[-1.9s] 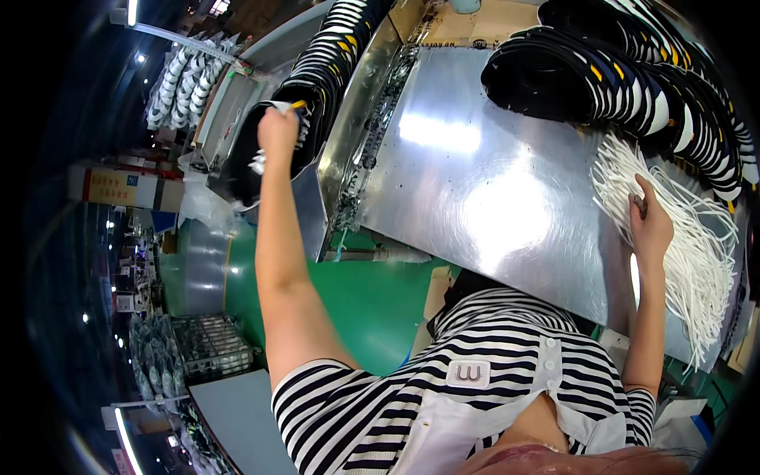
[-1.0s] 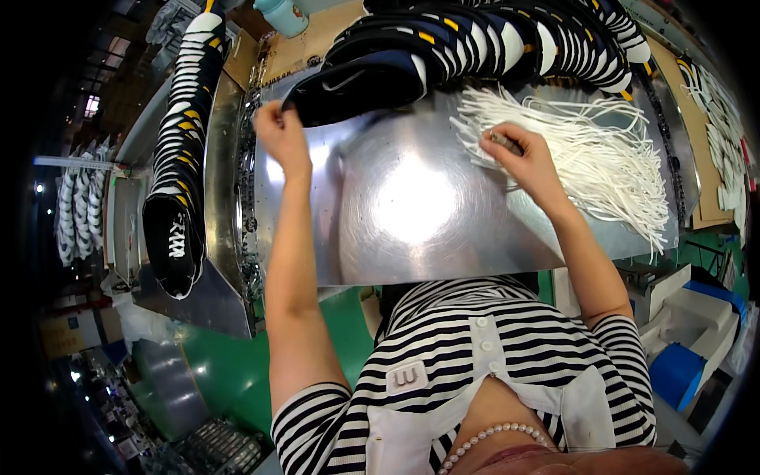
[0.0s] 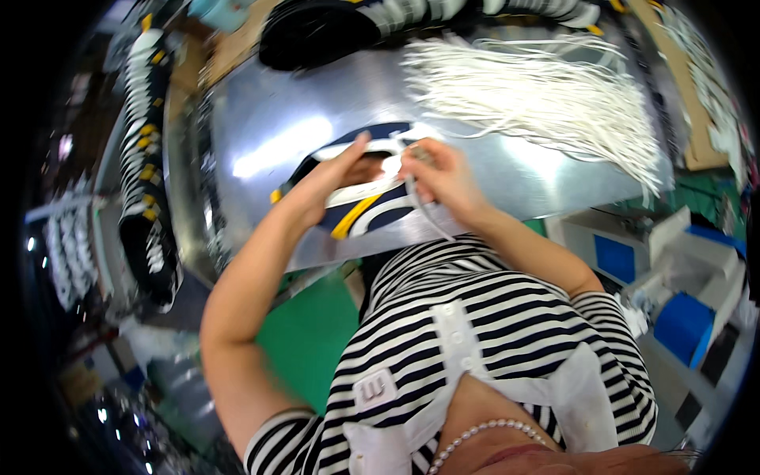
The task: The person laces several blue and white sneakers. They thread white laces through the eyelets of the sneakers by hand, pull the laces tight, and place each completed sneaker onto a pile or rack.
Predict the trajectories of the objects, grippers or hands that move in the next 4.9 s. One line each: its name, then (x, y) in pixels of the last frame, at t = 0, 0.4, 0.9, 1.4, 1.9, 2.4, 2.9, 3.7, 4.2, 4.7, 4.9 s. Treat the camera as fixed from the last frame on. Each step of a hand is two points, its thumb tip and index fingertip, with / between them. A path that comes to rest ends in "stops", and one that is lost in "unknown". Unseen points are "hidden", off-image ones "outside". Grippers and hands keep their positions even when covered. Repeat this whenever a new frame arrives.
navy and white sneaker upper: (362, 180) (366, 162) (367, 165) (368, 160) (369, 170) (373, 156) (351, 140) (339, 147) (379, 172) stops
white shoelace: (418, 199) (425, 196) (424, 195) (419, 192) (427, 220) (400, 203) (395, 171) (455, 158) (419, 161) (416, 143) (423, 143)
small lacing awl: (420, 156) (434, 155) (430, 154) (424, 149) (438, 130) (449, 113) (423, 157) (435, 138) (444, 126) (438, 144) (442, 171)
left hand: (365, 140)/(380, 165) (384, 148)/(403, 149) (392, 153)/(399, 147) (391, 148)/(397, 144) (395, 169)/(392, 150) (363, 165)/(369, 170) (387, 174)/(383, 161) (368, 177)/(361, 161) (406, 179)/(396, 165) (407, 159)/(392, 163) (405, 158)/(390, 163)
right hand: (402, 163)/(402, 165) (410, 163)/(421, 143) (421, 161)/(424, 151) (421, 157)/(424, 154) (396, 161)/(395, 146) (415, 137)/(429, 110) (394, 171)/(394, 169) (502, 221)/(501, 222) (413, 140)/(411, 132) (434, 149)/(438, 147) (441, 175)/(444, 171)

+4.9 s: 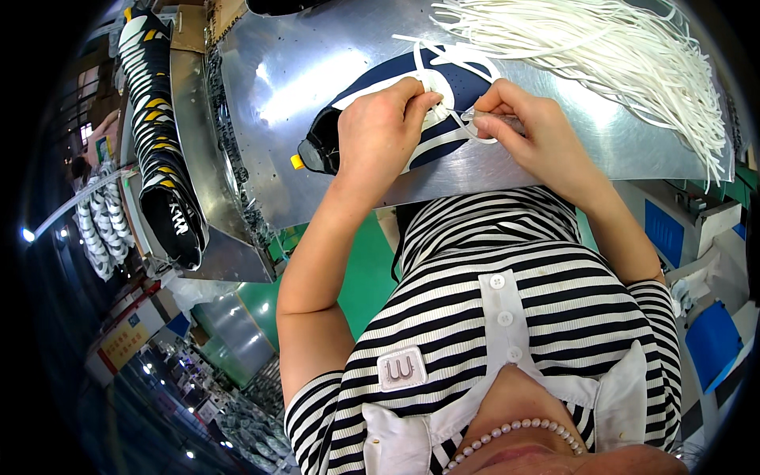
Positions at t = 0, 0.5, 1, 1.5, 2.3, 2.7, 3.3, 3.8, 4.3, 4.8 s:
navy and white sneaker upper: (399, 112) (406, 117) (396, 122) (390, 105) (414, 91) (439, 87) (431, 92) (429, 102) (434, 104) (428, 111)
white shoelace: (457, 81) (448, 85) (476, 184) (471, 153) (382, 98) (469, 139) (485, 103) (487, 126) stops
small lacing awl: (481, 115) (538, 83) (603, 52) hidden hidden (547, 71) (510, 72) (489, 87) (526, 96) hidden
left hand: (436, 98)/(419, 103) (436, 132)/(437, 113) (424, 173)/(440, 156) (437, 114)/(440, 131) (263, 107)/(258, 101) (407, 175)/(412, 170) (419, 113)/(409, 95) (453, 91)/(451, 88) (458, 98)/(457, 97) (448, 108)/(463, 132)
right hand: (480, 121)/(484, 115) (468, 128)/(471, 116) (570, 63)/(560, 48) (466, 88)/(468, 43) (505, 76)/(510, 58) (521, 82)/(541, 55) (483, 83)/(480, 67) (470, 97)/(478, 73) (500, 95)/(500, 93) (510, 78)/(510, 81)

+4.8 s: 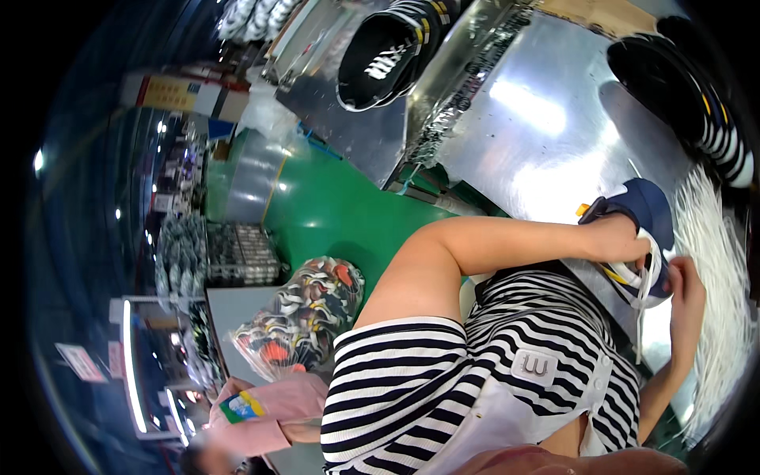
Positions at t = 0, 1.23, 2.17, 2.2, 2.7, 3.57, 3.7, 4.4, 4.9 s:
navy and white sneaker upper: (632, 235) (624, 242) (639, 243) (638, 241) (634, 243) (625, 247) (628, 246) (632, 248) (640, 248)
white shoelace: (645, 279) (637, 275) (649, 256) (648, 250) (634, 271) (639, 268) (645, 271) (630, 261) (651, 269)
small lacing awl: hidden hidden hidden hidden (645, 261) (663, 248) (669, 259) (671, 271) (672, 279)
left hand: (645, 248)/(631, 266) (616, 257)/(620, 249) (626, 269)/(632, 257) (627, 269)/(633, 258) (617, 275)/(624, 273) (635, 252)/(639, 217) (636, 250)/(640, 221) (624, 245)/(638, 224) (642, 241)/(648, 216)
right hand: (675, 268)/(672, 269) (673, 233)/(676, 226) (634, 270)/(639, 273) (634, 266)/(638, 269) (645, 267)/(646, 256) (649, 245)/(648, 239) (661, 254)/(667, 241) (638, 267)/(654, 255) (664, 284)/(675, 281)

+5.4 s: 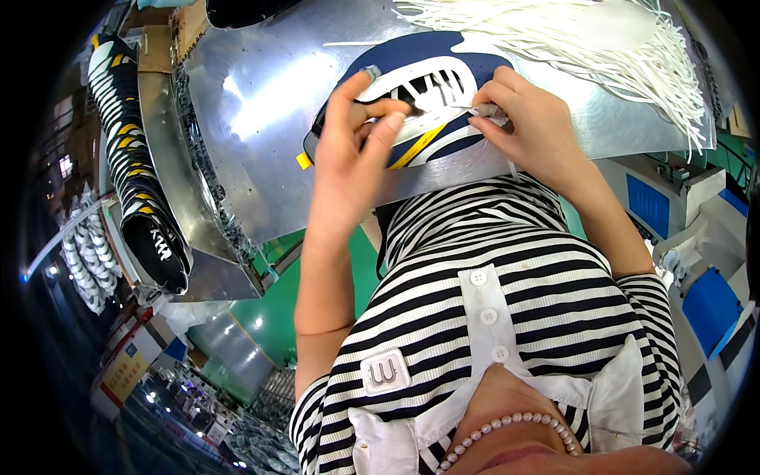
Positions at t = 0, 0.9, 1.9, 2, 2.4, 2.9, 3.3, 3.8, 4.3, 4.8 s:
navy and white sneaker upper: (410, 101) (396, 86) (403, 95) (400, 97) (402, 98) (392, 115) (400, 121) (412, 115) (383, 133) (389, 127)
white shoelace: (442, 95) (402, 110) (431, 84) (437, 86) (449, 94) (442, 121) (431, 135) (448, 111) (409, 163) (428, 155)
small lacing awl: (487, 110) hidden (464, 77) (476, 93) (481, 124) (534, 132) (429, 110) (443, 107) (467, 104) (462, 117)
left hand: (393, 116)/(375, 82) (370, 130)/(356, 116) (433, 116)/(412, 106) (432, 116)/(412, 105) (434, 121)/(414, 108) (419, 145)/(409, 138) (422, 151)/(421, 148) (432, 152)/(431, 137) (379, 116)/(346, 90) (408, 104)/(376, 89)
right hand: (478, 121)/(486, 108) (432, 183)/(439, 172) (442, 79)/(448, 61) (458, 95)/(464, 77) (470, 126)/(477, 119) (514, 143)/(519, 127) (437, 123)/(425, 108) outside (442, 151)/(442, 146) (443, 154)/(432, 147)

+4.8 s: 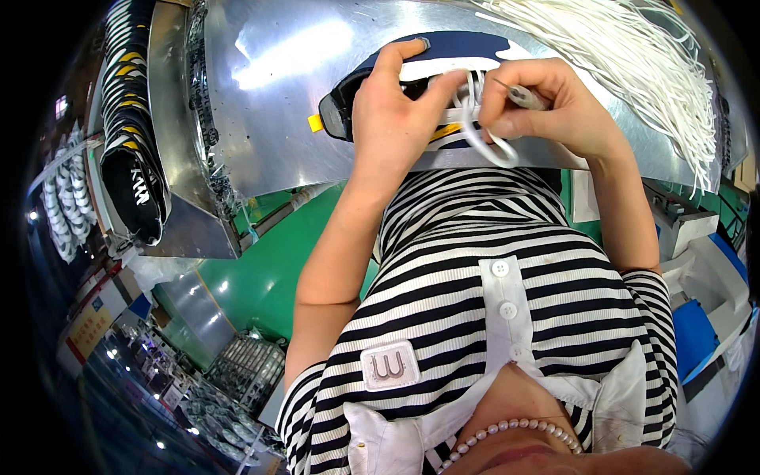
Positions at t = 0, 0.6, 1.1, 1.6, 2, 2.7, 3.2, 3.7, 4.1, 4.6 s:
navy and white sneaker upper: (427, 91) (432, 96) (435, 94) (450, 85) (452, 76) (449, 91) (453, 92) (463, 62) (455, 70) (454, 77)
white shoelace: (477, 125) (480, 105) (495, 113) (477, 93) (503, 75) (484, 96) (490, 99) (458, 100) (500, 76) (511, 97)
small lacing awl: (522, 96) (497, 63) (514, 51) (531, 40) (503, 64) (494, 106) (490, 99) (480, 208) (568, 126) (524, 86)
left hand: (456, 73)/(421, 51) (463, 88)/(432, 60) (445, 91)/(433, 62) (429, 74)/(414, 44) (445, 75)/(398, 24) (450, 98)/(434, 50) (453, 89)/(438, 51) (445, 37)/(429, 19) (448, 126)/(430, 76) (449, 111)/(436, 83)
right hand: (495, 127)/(483, 118) (470, 70)/(464, 48) (482, 89)/(489, 73) (511, 46)/(508, 34) (485, 66)/(483, 52) (483, 111)/(467, 88) (479, 94)/(465, 83) (458, 188)/(443, 184) (524, 126)/(515, 113) (486, 83)/(486, 83)

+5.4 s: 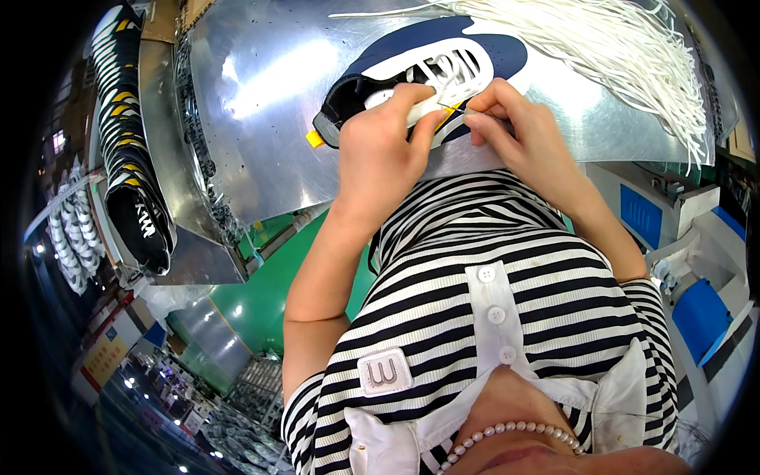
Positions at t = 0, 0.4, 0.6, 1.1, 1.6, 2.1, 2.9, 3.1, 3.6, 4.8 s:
navy and white sneaker upper: (422, 81) (425, 92) (432, 107) (426, 113) (116, 272) (139, 239) (148, 243) stops
navy and white sneaker upper: hidden hidden hidden outside outside outside outside (257, 33) (347, 77) (364, 76)
white shoelace: (451, 71) (454, 82) (468, 106) (463, 108) hidden hidden hidden (157, 237) stops
white shoelace: (416, 11) (416, 11) (416, 11) (416, 11) (416, 11) (399, 17) hidden outside hidden (448, 153)
small lacing awl: (477, 115) (508, 102) (481, 47) (460, 51) (439, 55) (416, 20) outside outside hidden (442, 81)
left hand: (440, 119)/(424, 96) (436, 128)/(429, 105) (450, 146)/(441, 132) (382, 185)/(346, 163) (119, 252)/(124, 250) (120, 190)/(131, 187) (203, 42)/(193, 39) (240, 22)/(224, 14) (357, 86)/(346, 67) (390, 67)/(401, 68)
right hand: (470, 118)/(479, 116) (503, 101)/(502, 100) (478, 49)/(479, 37) (480, 51)/(473, 42) (414, 65)/(413, 63) (382, 38)/(377, 22) outside outside unknown

